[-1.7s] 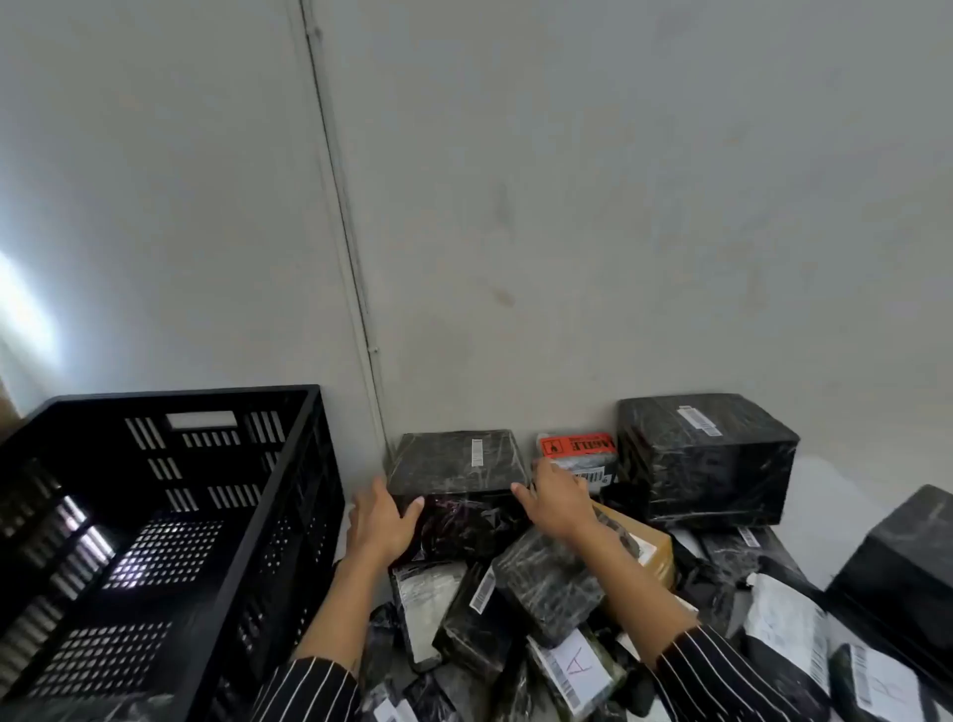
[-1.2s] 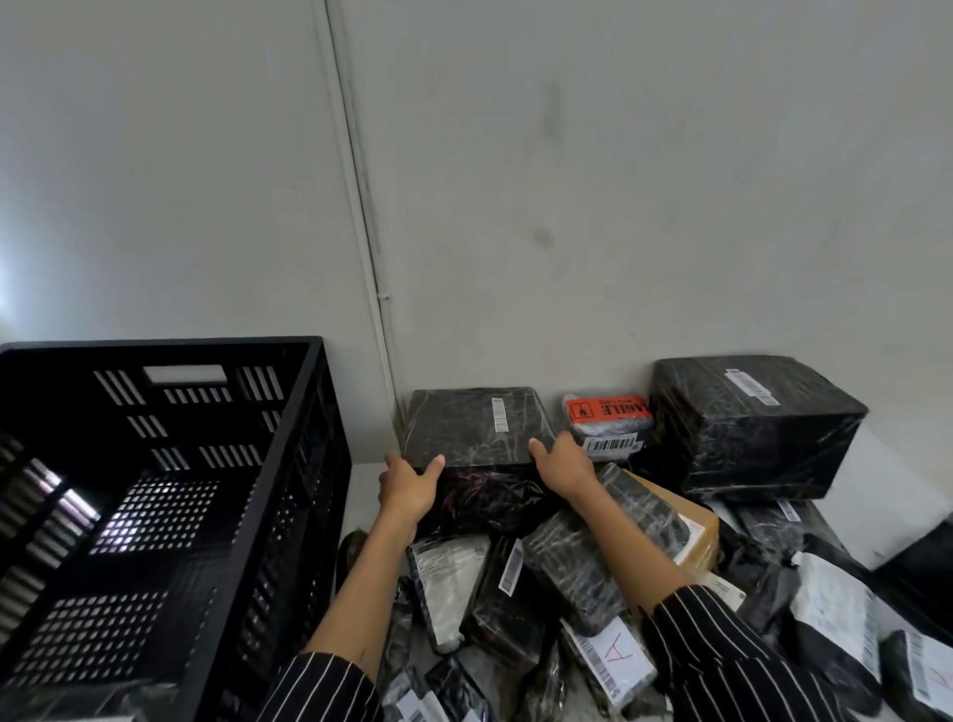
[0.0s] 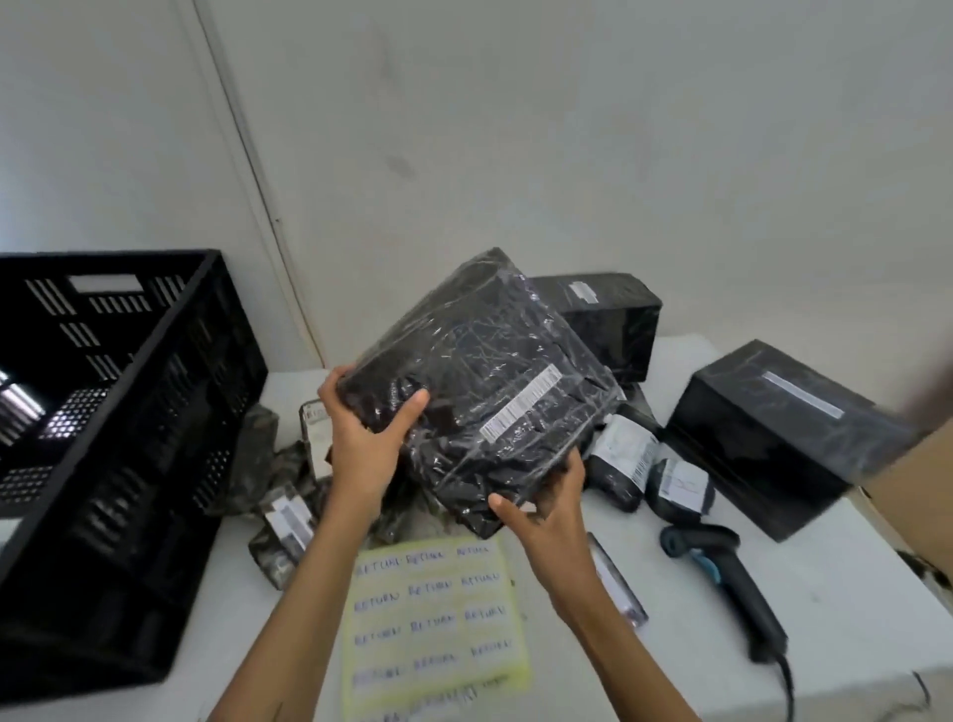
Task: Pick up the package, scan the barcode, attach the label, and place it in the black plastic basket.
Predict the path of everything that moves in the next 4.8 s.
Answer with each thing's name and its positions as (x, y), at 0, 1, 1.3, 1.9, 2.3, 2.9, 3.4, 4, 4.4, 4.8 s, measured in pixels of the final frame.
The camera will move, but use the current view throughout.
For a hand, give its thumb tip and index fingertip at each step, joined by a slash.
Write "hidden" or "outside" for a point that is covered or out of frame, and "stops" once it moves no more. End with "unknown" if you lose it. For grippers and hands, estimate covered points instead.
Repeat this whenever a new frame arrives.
square black wrapped package: (479, 390) (497, 570) (554, 576) (586, 541) (596, 531) (610, 512) stops
black handheld barcode scanner: (725, 578) (725, 578) (725, 578) (725, 564) (828, 583) (750, 683) (752, 719) outside (757, 721) outside
small wrapped packet with white label marked B: (615, 581) (631, 510) (630, 447) stops
left hand: (424, 393)/(358, 365) (440, 538)/(397, 494) (502, 526)/(462, 483) (550, 486)/(513, 446) (566, 474)/(527, 431) (583, 470)/(542, 425) stops
right hand: (484, 493)/(562, 434) (653, 500)/(650, 485) (655, 448)/(659, 437) (707, 582)/(743, 587) (780, 576)/(799, 575) (702, 658)/(706, 699) (700, 698)/outside (703, 710)/outside (703, 711)/outside (708, 718)/outside

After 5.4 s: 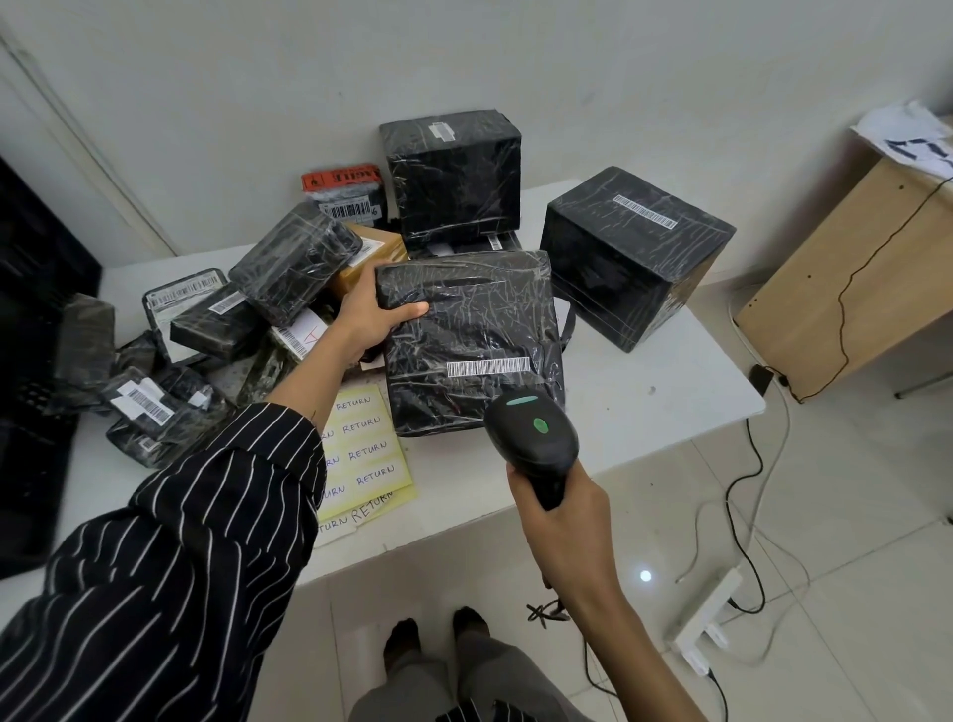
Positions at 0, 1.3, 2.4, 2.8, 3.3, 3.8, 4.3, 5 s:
square black wrapped package: (471, 341) (468, 341) (494, 418) (484, 404) stops
black handheld barcode scanner: (539, 457) (577, 436) (619, 397) stops
left hand: (428, 302)/(390, 266) (425, 301)/(385, 267) (439, 365)/(401, 348) (382, 376)/(365, 360) (306, 506)/(321, 460) (320, 512)/(335, 455) stops
right hand: (510, 467)/(523, 475) (545, 441)/(555, 443) (548, 391)/(550, 378) (531, 372)/(551, 350) (351, 491)/(353, 477) (353, 490)/(353, 477) (349, 489)/(353, 472) (360, 477)/(359, 478)

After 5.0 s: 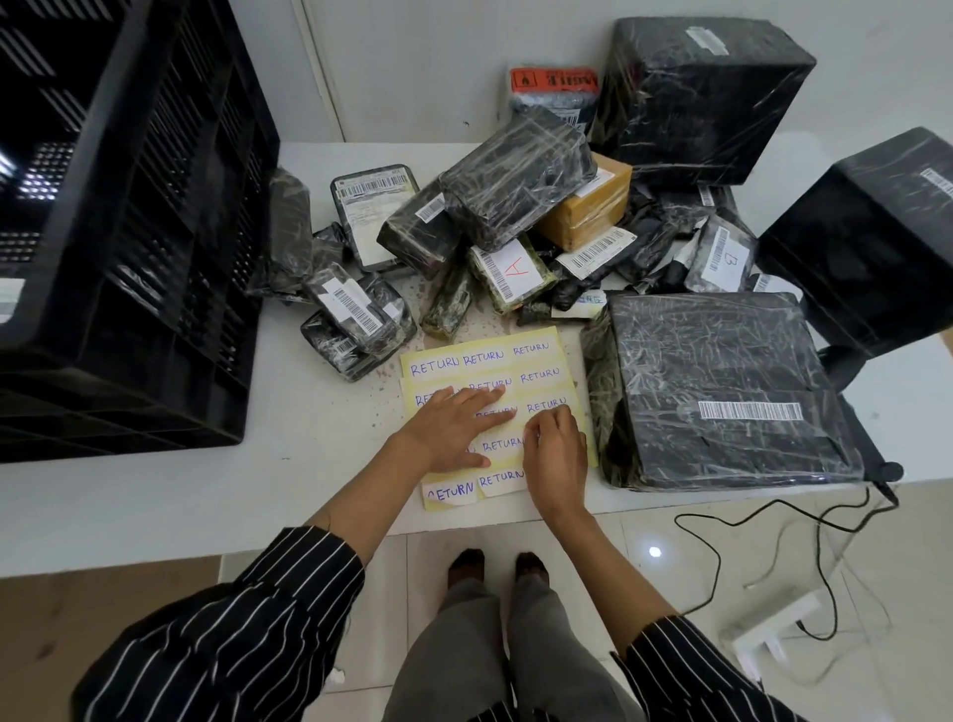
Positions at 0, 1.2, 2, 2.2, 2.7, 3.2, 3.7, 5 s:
square black wrapped package: (722, 390) (722, 390) (722, 390) (722, 390) (722, 390) (722, 390) (722, 390) (727, 150)
white RETURN sticker: (500, 444) (500, 444) (501, 445) (499, 454) (716, 413) (725, 344) (716, 350) (724, 16)
left hand: (489, 456)/(514, 403) (476, 454)/(515, 402) (461, 455)/(510, 405) (460, 457)/(510, 405) (573, 406)/(585, 385) (711, 389)/(711, 328) (700, 397)/(683, 342) (585, 181)/(493, 66)
right hand: (537, 432)/(534, 433) (531, 437)/(529, 427) (538, 436)/(529, 431) (539, 464)/(523, 455) (742, 423)/(756, 419) (739, 338)/(754, 336) (715, 325)/(757, 314) (883, 175)/(882, 122)

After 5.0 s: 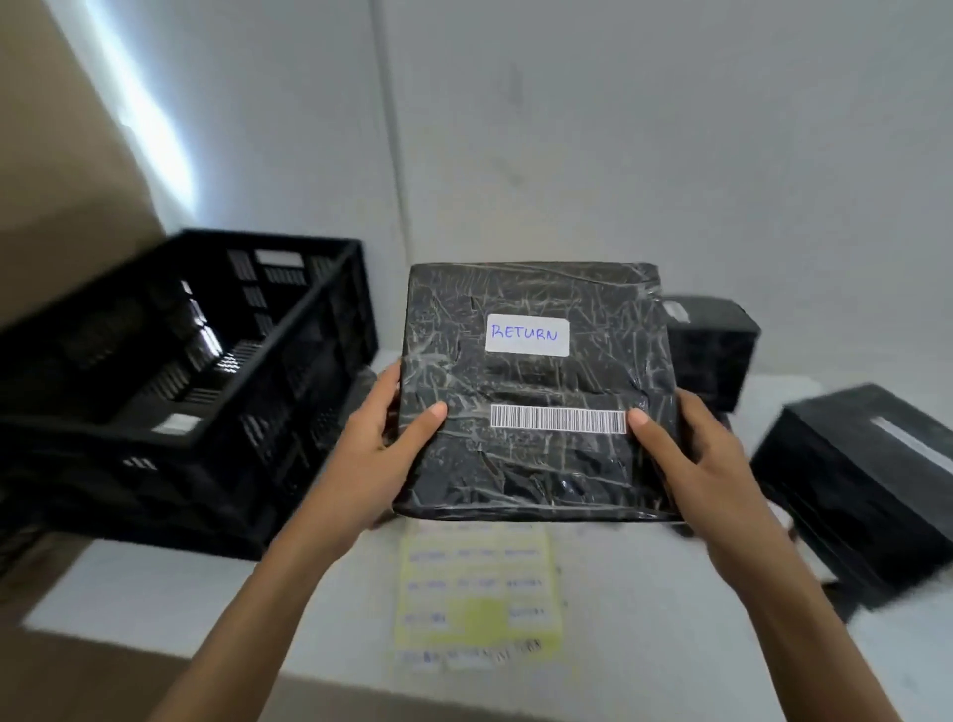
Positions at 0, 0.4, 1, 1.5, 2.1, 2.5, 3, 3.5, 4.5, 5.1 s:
square black wrapped package: (536, 390) (254, 204) (209, 288) (236, 334) (238, 334) (238, 334) (238, 334) hidden hidden hidden
rectangular black wrapped box: (709, 350) (709, 350) (709, 350) (709, 350) (709, 350) (709, 350) (709, 350) (674, 362) (709, 434) (663, 586)
white RETURN sticker: (527, 335) (245, 147) (206, 266) (231, 313) (240, 317) (240, 317) (240, 317) hidden hidden hidden
left hand: (447, 397)/(428, 345) (140, 206)/(141, 160) (168, 297)/(145, 271) (199, 358)/(206, 327) (216, 304)/(222, 294) (344, 324)/(350, 319) (591, 381)/(580, 366) (653, 320)/(616, 317) (682, 480)/(647, 463) (698, 686)/(678, 710)
right hand: (633, 411)/(629, 384) (350, 225)/(356, 211) (255, 290)/(271, 295) (263, 341)/(297, 328) (261, 292)/(273, 300) (410, 335)/(410, 341) (669, 369)/(686, 359) (728, 323)/(761, 338) (861, 492)/(896, 478) (789, 523)/(777, 516)

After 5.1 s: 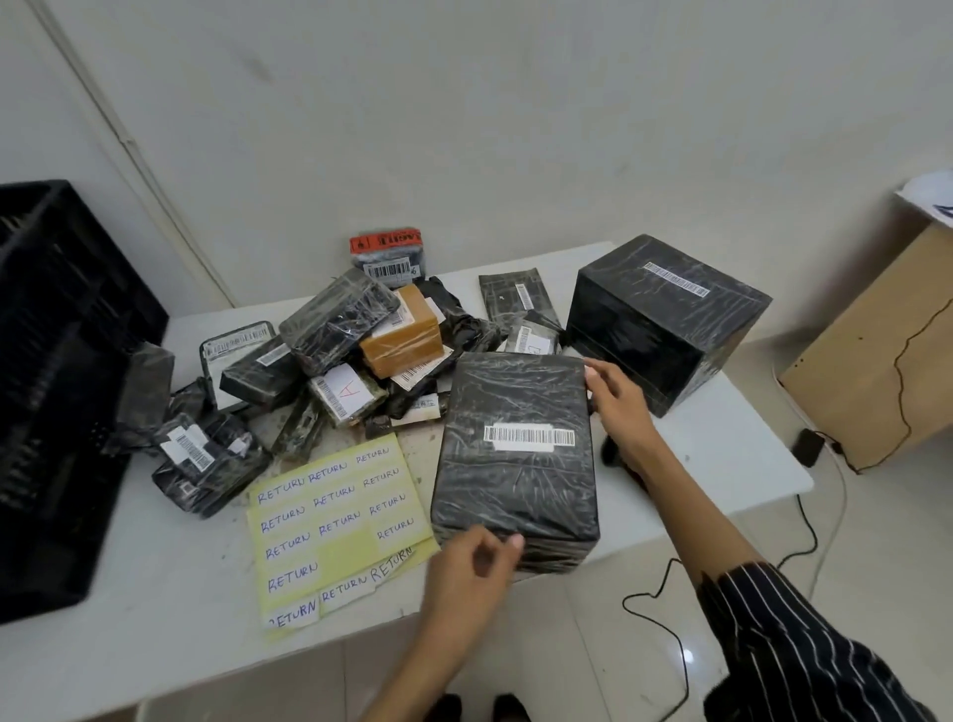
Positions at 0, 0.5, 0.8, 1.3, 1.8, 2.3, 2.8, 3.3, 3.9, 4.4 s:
rectangular black wrapped box: (515, 459) (526, 461) (534, 466) (527, 401) (520, 393) (523, 379) (522, 377) stops
black handheld barcode scanner: (615, 454) (630, 452) (626, 434) (630, 374) (601, 482) (575, 510) (576, 519) (575, 523) (574, 539) (577, 557)
left hand: (521, 537)/(510, 562) (491, 451)/(438, 420) (495, 456)/(463, 417) (536, 482)/(447, 384) (532, 479)/(446, 374) (535, 474)/(447, 369) (530, 474)/(453, 376) stops
right hand: (586, 373)/(578, 370) (618, 480)/(642, 475) (606, 441)/(608, 446) (603, 397)/(611, 385) (577, 488)/(584, 506) (544, 516)/(552, 524) (544, 520)/(552, 533) (540, 527)/(548, 536) (539, 545)/(544, 555) (541, 558)/(550, 568)

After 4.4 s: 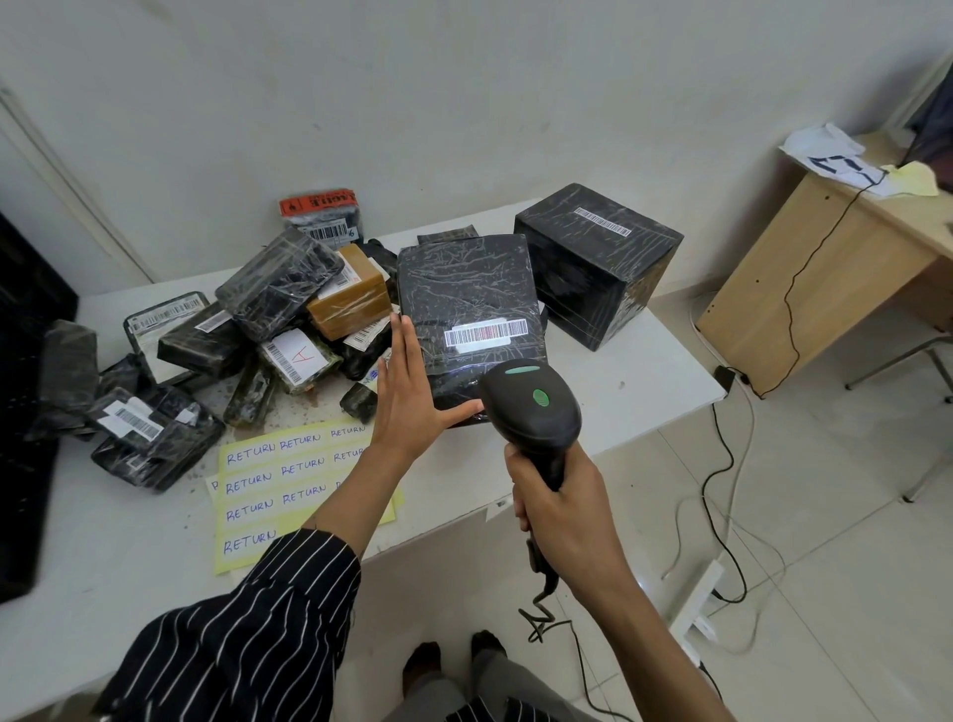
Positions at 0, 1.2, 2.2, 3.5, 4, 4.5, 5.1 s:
black handheld barcode scanner: (538, 430) (548, 440) (549, 438) (543, 436) (548, 435) (551, 423) (588, 378)
right hand: (506, 449)/(514, 455) (513, 454)/(517, 467) (514, 451)/(521, 470) (508, 451)/(516, 457) (513, 448)/(524, 466) (518, 440)/(526, 452) (580, 397)/(596, 384)

